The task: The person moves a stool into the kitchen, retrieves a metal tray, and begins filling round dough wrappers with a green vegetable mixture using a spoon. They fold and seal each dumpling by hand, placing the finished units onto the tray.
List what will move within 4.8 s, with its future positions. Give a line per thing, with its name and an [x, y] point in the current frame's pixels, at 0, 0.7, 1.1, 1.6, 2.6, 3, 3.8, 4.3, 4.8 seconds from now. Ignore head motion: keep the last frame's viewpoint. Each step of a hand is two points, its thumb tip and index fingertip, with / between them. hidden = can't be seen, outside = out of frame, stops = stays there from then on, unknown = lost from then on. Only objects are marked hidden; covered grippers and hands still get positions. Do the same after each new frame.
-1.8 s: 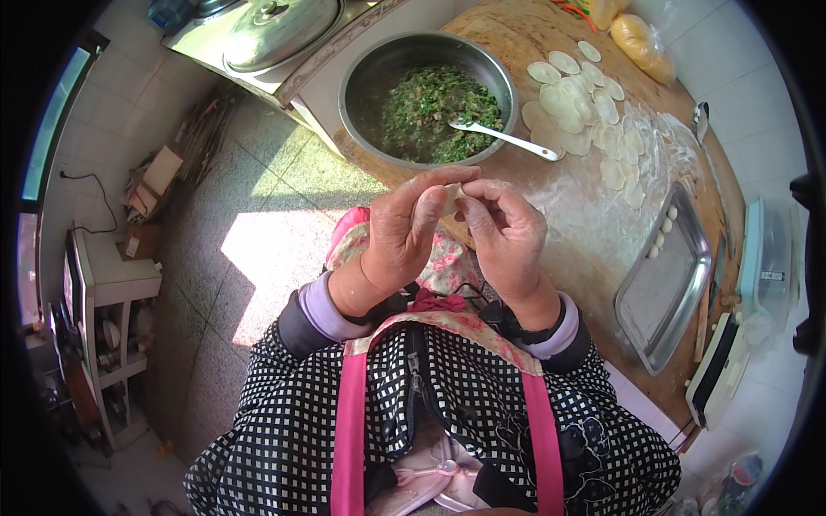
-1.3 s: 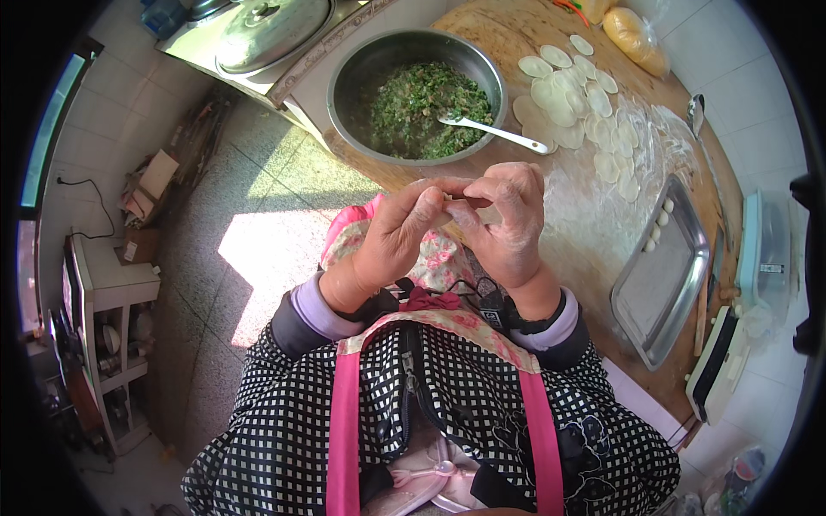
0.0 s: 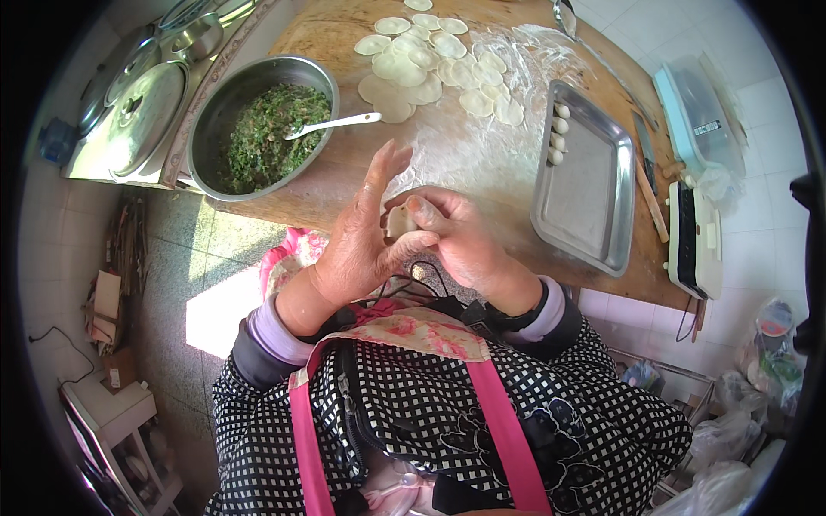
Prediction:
folded dumpling: [400, 222] [553, 176] [545, 178] stops
dumpling dough wrapper: hidden [511, 113] [511, 113] [513, 113] [465, 145] [345, 206] [279, 236] [225, 238] [211, 235]
white spoon: [333, 124] [333, 124] [333, 124] [333, 124] [333, 124] [333, 124] [323, 108] [295, 136] [294, 123]
left hand: [428, 227]/[398, 151] [369, 227]/[362, 191] [362, 223]/[362, 196] [347, 222]/[348, 211] [379, 199]/[385, 188] [342, 215]/[351, 205] [282, 229]/[280, 216] [211, 239]/[223, 221] [194, 239]/[204, 218]
right hand: [418, 194]/[397, 199] [561, 176]/[556, 174] [576, 169]/[572, 168] [499, 106]/[510, 97] [481, 158]/[480, 148] [362, 198]/[366, 189] [344, 96]/[349, 92] [326, 134]/[312, 130] [332, 122]/[317, 119]

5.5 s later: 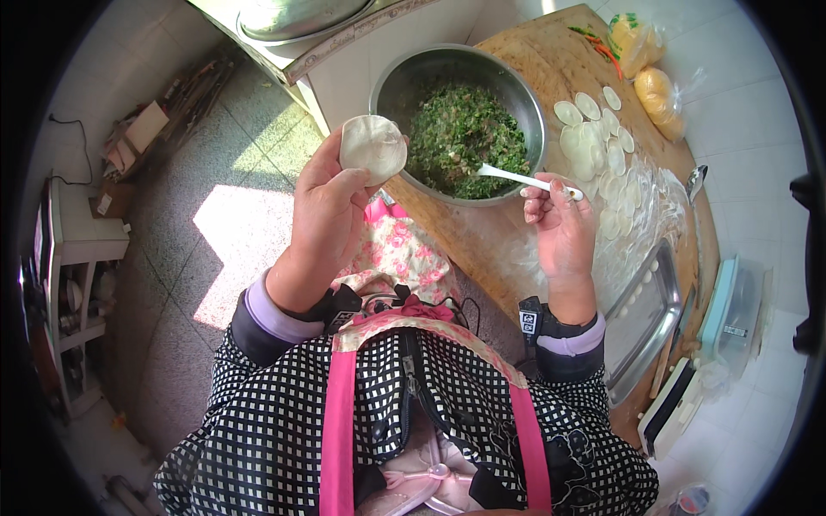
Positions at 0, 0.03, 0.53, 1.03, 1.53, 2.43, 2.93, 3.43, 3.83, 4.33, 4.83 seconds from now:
dumpling dough wrapper: [373, 148] [378, 147] [459, 140] [460, 145] [454, 141] [456, 148] [483, 198] [477, 239] [478, 249] [487, 260] [498, 273]
white spoon: [525, 181] [534, 178] [516, 190] [547, 188] [501, 194] [547, 177] [520, 185] stops
left hand: [367, 173]/[377, 123] [373, 172]/[384, 121] [458, 161]/[470, 119] [459, 160]/[470, 121] [451, 158]/[466, 121] [451, 170]/[465, 123] [467, 178]/[493, 174] [481, 227]/[491, 222] [483, 240]/[491, 234] [483, 248]/[488, 241] [493, 273]/[497, 261]
right hand: [559, 184]/[540, 175] [568, 183]/[550, 173] [533, 220]/[527, 201] [559, 219]/[556, 197] [511, 233]/[507, 212] [575, 206]/[562, 184] [496, 240]/[499, 228] [480, 256]/[492, 241] [488, 256]/[498, 248] [501, 268]/[517, 251] [501, 279]/[511, 271]

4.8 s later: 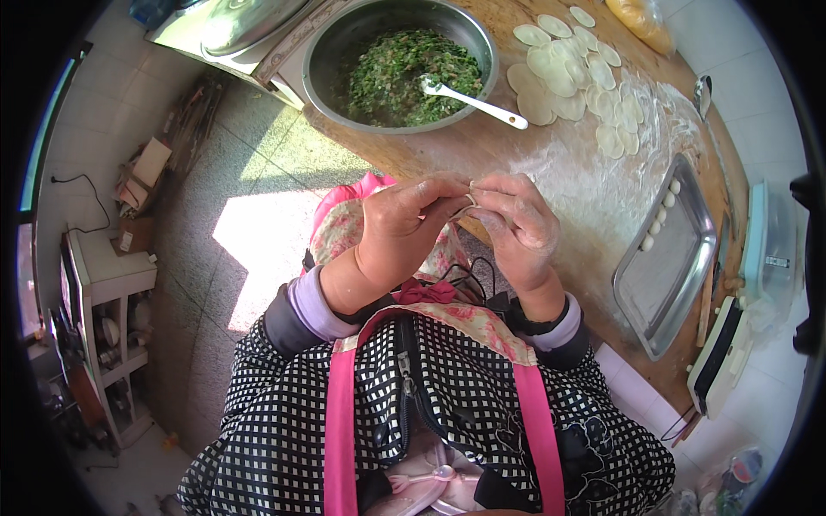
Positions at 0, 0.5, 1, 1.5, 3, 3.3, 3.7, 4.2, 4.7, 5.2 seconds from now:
dumpling dough wrapper: [466, 201] [461, 210] [484, 208] hidden [462, 211] [460, 200] [458, 189] [464, 203] [470, 215] [470, 223]
left hand: [461, 203]/[462, 188] [489, 253]/[494, 158] [522, 233]/[520, 166] [519, 211]/[519, 165] [495, 241]/[502, 175] [482, 209]/[502, 171] [446, 169]/[493, 176] [476, 185]/[503, 178] [478, 173]/[503, 201] [473, 183]/[499, 214]
right hand: [474, 209]/[477, 194] [490, 205]/[489, 197] [501, 209]/[507, 200] [493, 204]/[497, 198] [481, 210]/[482, 202] [476, 210]/[477, 196] [478, 195]/[477, 187] [483, 199]/[492, 193] [481, 200]/[492, 191] [484, 200]/[485, 190]

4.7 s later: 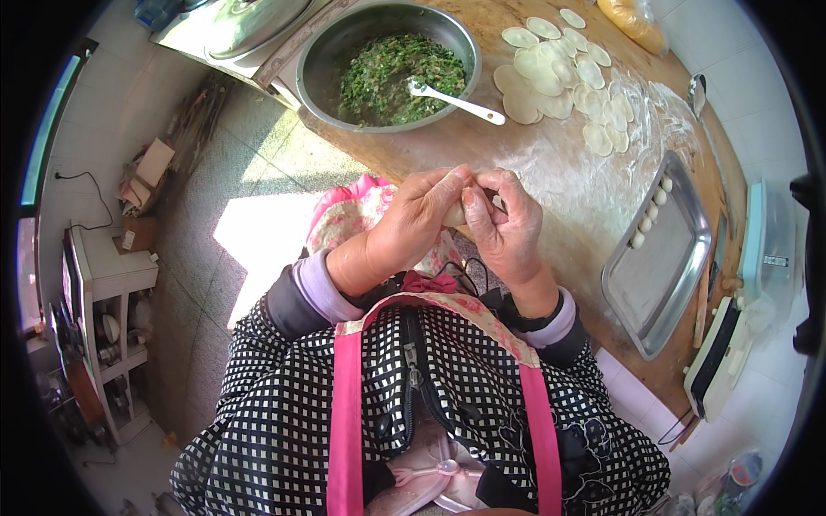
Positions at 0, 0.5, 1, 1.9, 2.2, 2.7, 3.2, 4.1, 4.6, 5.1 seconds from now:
dumpling dough wrapper: [456, 212] [455, 218] [453, 230] [542, 225] [534, 221] [535, 211] [566, 248] [625, 262] [625, 262] hidden
left hand: [457, 167]/[483, 195] [453, 177]/[481, 208] [449, 182]/[475, 208] [555, 195]/[571, 211] [543, 189]/[561, 202] [553, 207]/[557, 218] [579, 227]/[573, 235] [501, 166]/[507, 160] [504, 196]/[514, 184] [521, 198]/[524, 184]
right hand: [461, 194]/[473, 185] [464, 194]/[465, 184] [458, 204]/[466, 204] [559, 222]/[557, 200] [551, 221]/[554, 195] [557, 221]/[557, 202] [580, 241]/[580, 221] [643, 276]/[642, 270] [656, 262]/[660, 259] [532, 129]/[554, 124]

